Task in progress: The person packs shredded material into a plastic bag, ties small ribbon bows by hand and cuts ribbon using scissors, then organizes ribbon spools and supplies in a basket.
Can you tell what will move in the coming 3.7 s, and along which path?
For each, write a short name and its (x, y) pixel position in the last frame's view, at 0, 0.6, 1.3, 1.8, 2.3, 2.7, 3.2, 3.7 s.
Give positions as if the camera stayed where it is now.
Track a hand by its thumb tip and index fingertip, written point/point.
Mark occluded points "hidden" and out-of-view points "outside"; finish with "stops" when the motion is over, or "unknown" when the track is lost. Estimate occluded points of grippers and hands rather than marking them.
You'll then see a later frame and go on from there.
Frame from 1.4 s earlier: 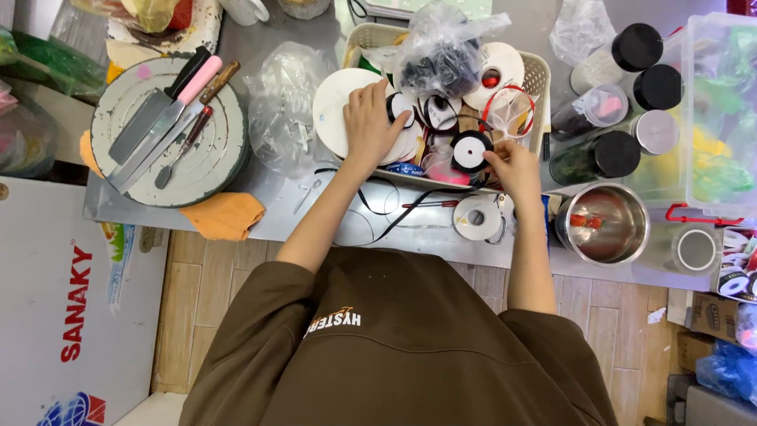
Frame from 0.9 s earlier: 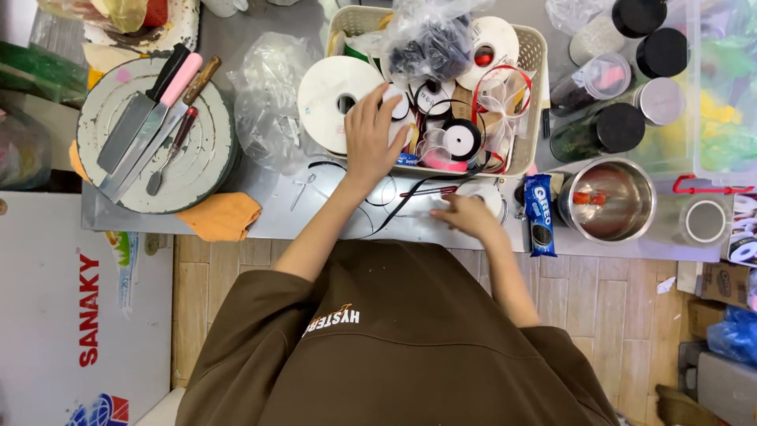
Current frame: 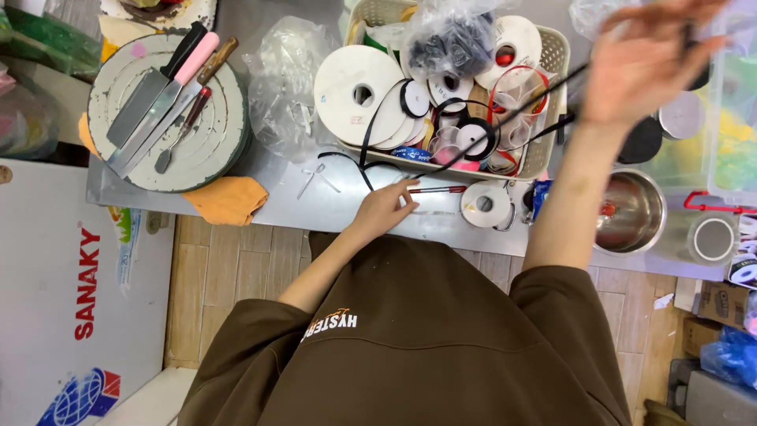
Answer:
black ribbon strip: (526, 104) (539, 67) (435, 171) (440, 146) (434, 164) (436, 168) (493, 133) (509, 141)
left hand: (417, 204)/(418, 178) (480, 135)/(478, 106) (430, 155)/(450, 133) (413, 148)/(433, 118) (418, 150)/(411, 147) (429, 161)/(427, 158) (453, 130)/(452, 144) (479, 139)/(474, 147)
right hand: (726, 41)/(703, 27) (570, 69)/(527, 36) (462, 172)/(441, 163) (464, 141)/(431, 146) (495, 135)/(481, 109) (448, 175)/(446, 172) (549, 143)/(536, 153) (572, 146)/(554, 161)

